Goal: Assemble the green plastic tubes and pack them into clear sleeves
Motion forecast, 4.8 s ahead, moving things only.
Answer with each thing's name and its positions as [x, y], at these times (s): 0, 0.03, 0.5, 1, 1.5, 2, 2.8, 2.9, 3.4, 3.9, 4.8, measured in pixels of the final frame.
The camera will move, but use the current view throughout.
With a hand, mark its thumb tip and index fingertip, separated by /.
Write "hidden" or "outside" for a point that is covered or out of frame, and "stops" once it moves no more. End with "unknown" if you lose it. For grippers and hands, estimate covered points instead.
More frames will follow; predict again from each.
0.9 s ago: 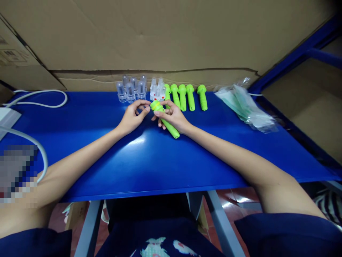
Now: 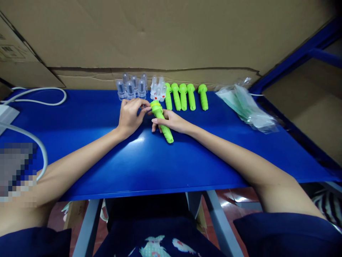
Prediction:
left hand: [151, 107]/[149, 108] [151, 107]/[148, 109] [149, 106]/[147, 110] [152, 108]/[149, 114] [150, 109]/[148, 115] [152, 112]/[149, 116] [149, 106]/[147, 101] [149, 106]/[147, 102] [148, 106]/[148, 107] [147, 108]/[145, 113] [148, 107]/[148, 107]
right hand: [149, 122]/[148, 116] [149, 123]/[148, 116] [149, 124]/[148, 116] [149, 123]/[151, 117] [150, 120]/[153, 115] [150, 119]/[154, 115] [156, 106]/[152, 115] [157, 106]/[151, 115] [151, 111]/[155, 122] [150, 109]/[155, 120] [155, 103]/[153, 113]

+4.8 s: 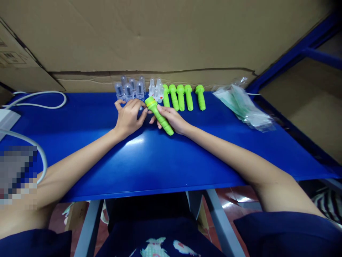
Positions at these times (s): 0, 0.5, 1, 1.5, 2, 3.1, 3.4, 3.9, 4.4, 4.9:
left hand: [147, 109]/[146, 109] [146, 107]/[145, 109] [151, 108]/[147, 107] [150, 111]/[149, 106] [147, 112]/[149, 109] [145, 111]/[150, 102] [146, 111]/[151, 102] [149, 115]/[156, 103] [148, 117]/[154, 99] [149, 119]/[158, 98]
right hand: [153, 105]/[151, 115] [153, 104]/[149, 118] [155, 105]/[150, 115] [153, 109]/[151, 116] [152, 110]/[151, 118] [154, 108]/[156, 108] [155, 108]/[156, 108] [156, 106]/[158, 106] [155, 106]/[160, 106] [158, 104]/[153, 107]

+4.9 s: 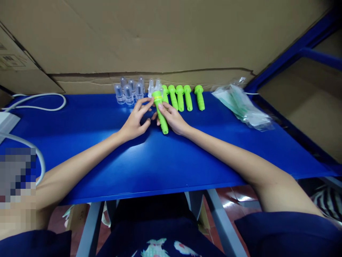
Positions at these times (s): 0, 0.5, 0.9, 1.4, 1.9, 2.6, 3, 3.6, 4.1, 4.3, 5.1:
green plastic tube: [161, 113] [160, 113] [160, 115] [162, 114] [162, 116] [161, 121] [162, 123] [157, 119] [157, 120] [157, 119] [155, 116]
left hand: [149, 120]/[158, 99] [149, 120]/[154, 98] [147, 118]/[155, 101] [151, 118]/[152, 98] [151, 120]/[152, 102] [151, 114]/[149, 101] [153, 111]/[150, 110] [150, 108]/[146, 112] [143, 102]/[145, 111] [149, 107]/[146, 107] [145, 103]/[144, 103]
right hand: [157, 104]/[153, 107] [156, 106]/[152, 108] [154, 108]/[152, 110] [154, 107]/[150, 109] [155, 106]/[153, 118] [149, 115]/[150, 107] [150, 117]/[147, 109] [151, 114]/[149, 116] [152, 111]/[151, 121] [153, 109]/[151, 121] [153, 112]/[150, 119]

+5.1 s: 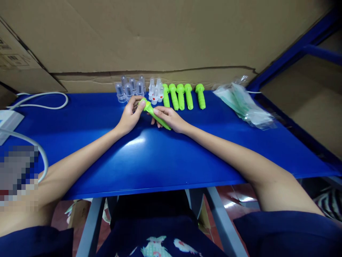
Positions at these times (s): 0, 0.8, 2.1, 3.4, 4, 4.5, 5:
green plastic tube: [156, 114] hidden [174, 96] [160, 105] stops
translucent insert with red button: [154, 96] [154, 96] [155, 94] [136, 94] [139, 95] [140, 97] [141, 98]
left hand: [145, 102]/[145, 101] [143, 99]/[146, 100] [158, 105]/[157, 91] [137, 86]/[134, 92] [142, 91]/[139, 93] [145, 93]/[140, 95] [147, 93]/[141, 97]

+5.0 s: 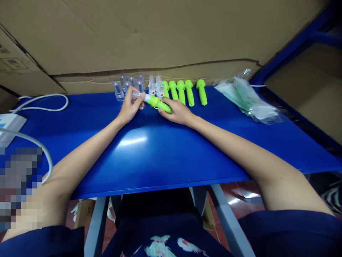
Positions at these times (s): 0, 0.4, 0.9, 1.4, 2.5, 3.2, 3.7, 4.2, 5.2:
green plastic tube: [160, 105] [159, 106] [160, 107] [160, 107] [164, 110] [194, 84] [215, 87] [213, 97] [217, 96]
translucent insert with red button: [141, 96] [142, 99] [143, 99] [143, 99] [147, 103] [188, 54] [214, 63] [207, 80] [206, 83]
left hand: [146, 92]/[140, 95] [150, 98]/[143, 98] [151, 98]/[143, 97] [151, 98]/[144, 98] [156, 108]/[149, 100] [149, 100]/[151, 91] [152, 101]/[155, 99] [153, 102]/[155, 102] [154, 104]/[155, 109]
right hand: [159, 111]/[159, 108] [158, 113]/[160, 110] [158, 113]/[160, 110] [158, 113]/[160, 110] [158, 113]/[149, 101] [184, 77]/[186, 59] [213, 75]/[215, 67] [208, 87]/[209, 82] [208, 88]/[211, 85]

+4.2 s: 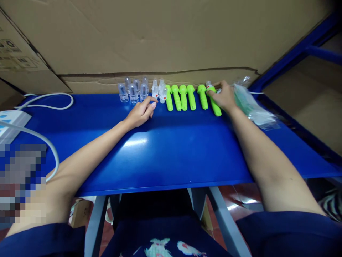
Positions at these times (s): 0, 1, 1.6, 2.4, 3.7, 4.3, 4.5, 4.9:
green plastic tube: [214, 101] [218, 101] [219, 102] stops
green plastic tube: [203, 97] [203, 97] [203, 97] [197, 85] [178, 95] [168, 101] [165, 105] [167, 113]
translucent insert with red button: [163, 96] [163, 96] [163, 96] [163, 96] [154, 101] [151, 100] [150, 103] [151, 106]
left hand: [157, 104]/[158, 104] [158, 106]/[158, 111] [158, 107]/[157, 113] [158, 110]/[157, 114] [153, 105]/[154, 100] [156, 105]/[156, 95] [157, 106]/[156, 95] [160, 110]/[158, 96]
right hand: [209, 92]/[211, 87] [209, 93]/[213, 90] [204, 88]/[206, 86] [193, 88]/[192, 78] [177, 100]/[167, 94] [172, 105]/[161, 97] [169, 108]/[159, 100] [163, 115]/[153, 104]

